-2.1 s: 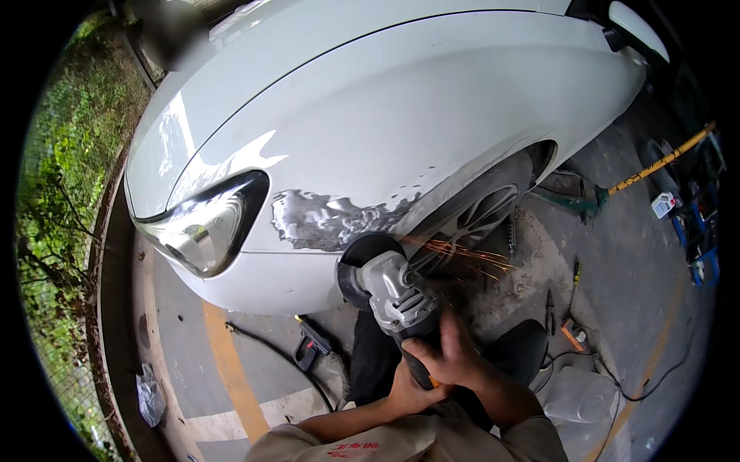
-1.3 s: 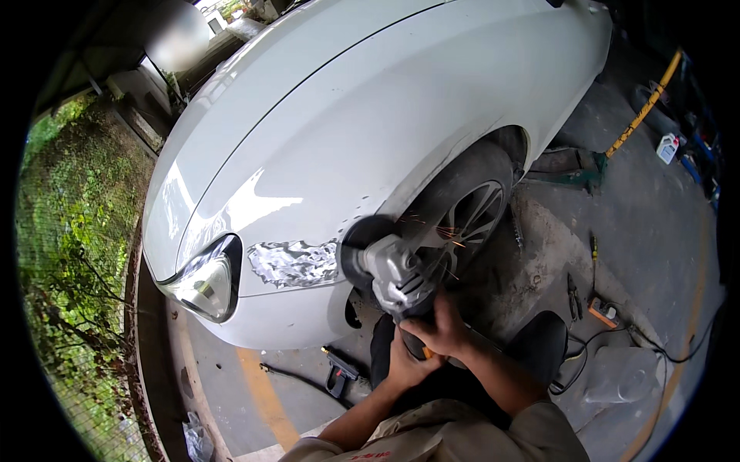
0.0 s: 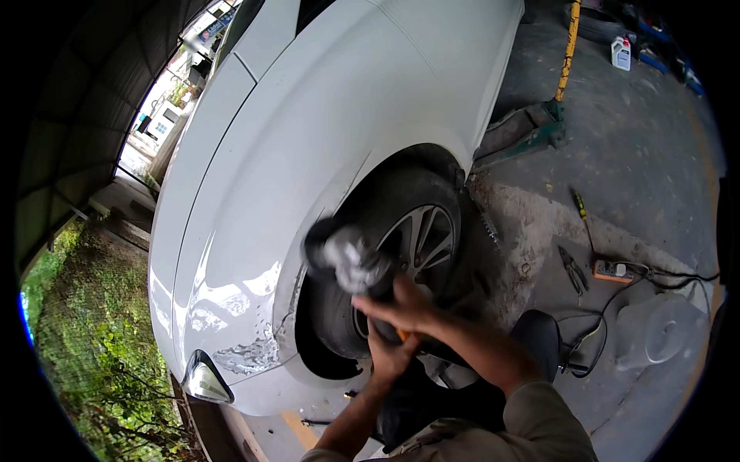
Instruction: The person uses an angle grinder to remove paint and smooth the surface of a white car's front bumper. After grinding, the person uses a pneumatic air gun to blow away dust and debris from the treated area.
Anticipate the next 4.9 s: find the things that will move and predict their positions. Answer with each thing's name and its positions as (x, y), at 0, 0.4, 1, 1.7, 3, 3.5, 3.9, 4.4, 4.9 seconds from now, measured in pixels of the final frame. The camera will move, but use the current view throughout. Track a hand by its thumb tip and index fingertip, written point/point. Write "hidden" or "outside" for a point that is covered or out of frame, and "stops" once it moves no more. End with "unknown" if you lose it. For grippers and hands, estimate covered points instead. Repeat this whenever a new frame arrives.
silver and black angle grinder: (362, 268) (357, 285) (397, 198) (398, 190) (375, 242) (356, 289) (352, 295) (385, 215) (381, 222)
left hand: (418, 330)/(387, 304) (429, 326)/(391, 302) (441, 280)/(409, 259) (440, 273)/(411, 256) (423, 317)/(393, 296) (419, 338)/(389, 322) (424, 334)/(388, 313) (433, 299)/(404, 276) (428, 295)/(401, 281)
right hand: (358, 299)/(360, 271) (362, 302)/(362, 268) (391, 230)/(389, 220) (392, 221)/(391, 220) (366, 281)/(365, 272) (353, 324)/(350, 291) (355, 326)/(349, 278) (377, 252)/(379, 244) (375, 257)/(375, 242)

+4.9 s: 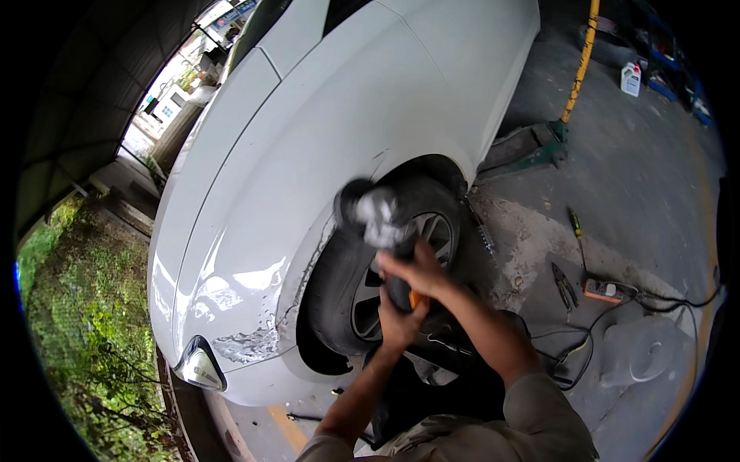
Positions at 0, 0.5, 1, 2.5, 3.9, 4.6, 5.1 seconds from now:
silver and black angle grinder: (386, 225) (341, 325) (343, 334) (350, 333) (356, 292) (394, 226) (366, 287)
left hand: (425, 298)/(400, 283) (411, 353)/(390, 337) (406, 368)/(384, 352) (411, 370)/(379, 354) (420, 339)/(388, 322) (433, 302)/(405, 290) (424, 337)/(393, 320)
right hand: (380, 259)/(379, 244) (345, 354)/(345, 320) (339, 365)/(341, 330) (347, 367)/(344, 334) (353, 325)/(352, 290) (383, 260)/(384, 259) (353, 331)/(356, 303)

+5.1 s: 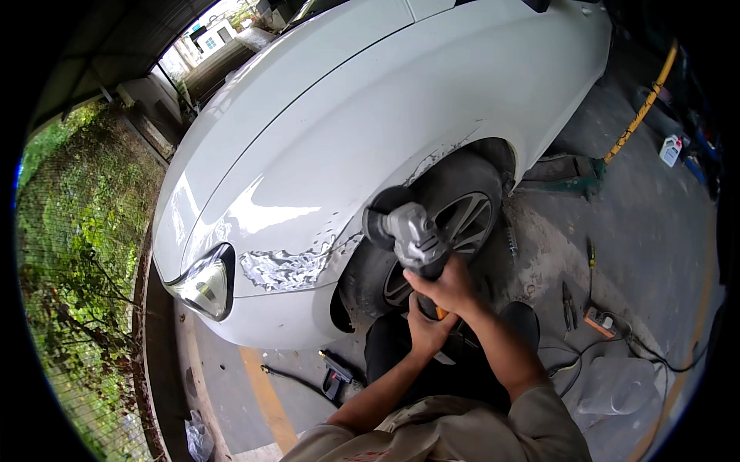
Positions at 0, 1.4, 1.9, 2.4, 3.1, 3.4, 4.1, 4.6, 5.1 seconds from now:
silver and black angle grinder: (420, 241) (415, 252) (395, 277) (366, 308) (368, 297) (369, 308) (391, 285) (398, 293) (365, 320)
left hand: (456, 308)/(428, 285) (458, 319)/(429, 295) (445, 331)/(422, 309) (428, 349)/(412, 331) (423, 345)/(408, 325) (423, 350)/(408, 329) (432, 343)/(405, 318) (441, 352)/(413, 327) (421, 365)/(397, 344)
right hand: (407, 279)/(414, 252) (404, 289)/(409, 263) (388, 313)/(397, 277) (365, 340)/(372, 307) (359, 330)/(374, 292) (364, 337)/(377, 301) (376, 321)/(382, 296) (386, 327)/(388, 303) (359, 353)/(364, 316)

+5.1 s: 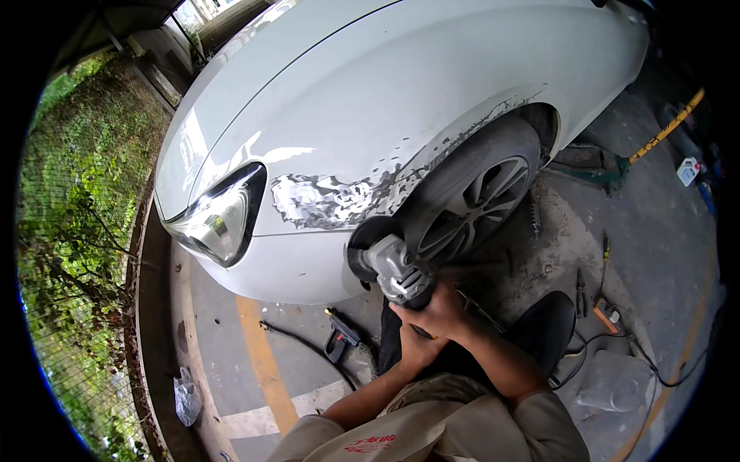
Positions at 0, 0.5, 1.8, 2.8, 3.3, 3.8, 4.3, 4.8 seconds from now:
silver and black angle grinder: (400, 274) (402, 264) (461, 232) (464, 222) (458, 242) (455, 236) (454, 234) (425, 262)
left hand: (451, 331)/(426, 305) (452, 326)/(432, 304) (541, 295)/(529, 266) (561, 281)/(549, 252) (554, 292)/(541, 265) (554, 294)/(546, 265) (555, 290)/(547, 262) (518, 313)/(503, 291)
right hand: (396, 310)/(405, 269) (398, 301)/(410, 260) (462, 274)/(488, 223) (466, 269)/(492, 219) (459, 284)/(485, 232) (449, 287)/(480, 230) (449, 286)/(480, 228) (424, 306)/(455, 259)

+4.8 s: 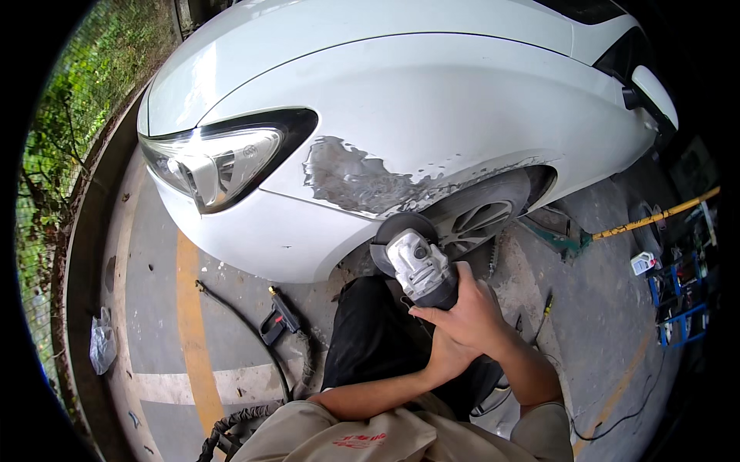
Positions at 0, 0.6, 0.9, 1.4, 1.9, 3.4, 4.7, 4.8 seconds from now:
silver and black angle grinder: (419, 269) (413, 269) (418, 263) (430, 259) (433, 255) (463, 240) (445, 254) (444, 250)
left hand: (489, 336)/(479, 313) (482, 335)/(470, 314) (484, 335)/(473, 312) (489, 334)/(479, 312) (488, 338)/(477, 313) (503, 327)/(487, 293) (468, 342)/(441, 302) (465, 342)/(439, 302)
right hand: (416, 311)/(452, 274) (410, 311)/(446, 275) (414, 307)/(451, 272) (424, 303)/(462, 272) (425, 300)/(462, 267) (454, 284)/(480, 253) (458, 285)/(439, 267) (460, 280)/(442, 271)

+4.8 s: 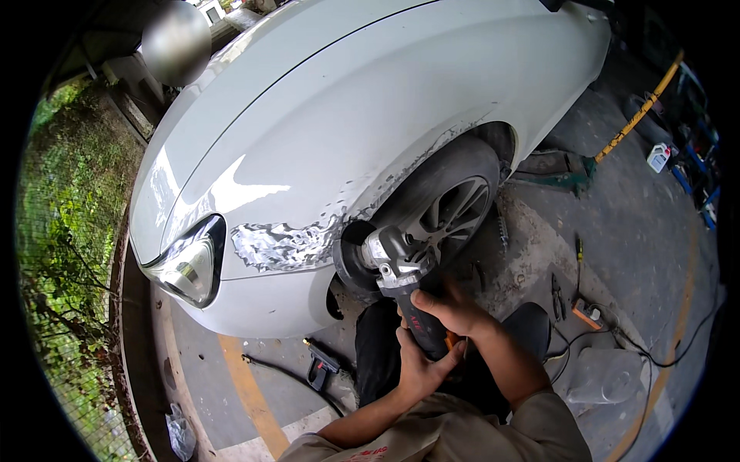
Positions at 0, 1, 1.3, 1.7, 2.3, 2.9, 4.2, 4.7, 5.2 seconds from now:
silver and black angle grinder: (399, 267) (402, 261) (404, 258) (408, 259) (420, 257) (420, 249) (404, 277) (396, 276) (400, 272)
left hand: (461, 346)/(423, 315) (484, 330)/(469, 295) (485, 329)/(470, 293) (488, 328)/(472, 289) (486, 325)/(465, 287) (490, 319)/(470, 277) (480, 337)/(460, 304) (477, 340)/(445, 302) (481, 337)/(449, 300)
right hand: (413, 296)/(403, 289) (406, 308)/(428, 252) (404, 309)/(432, 258) (408, 307)/(438, 257) (413, 301)/(439, 252) (418, 294)/(441, 246) (398, 319)/(424, 269) (393, 322)/(412, 271) (398, 318)/(415, 269)

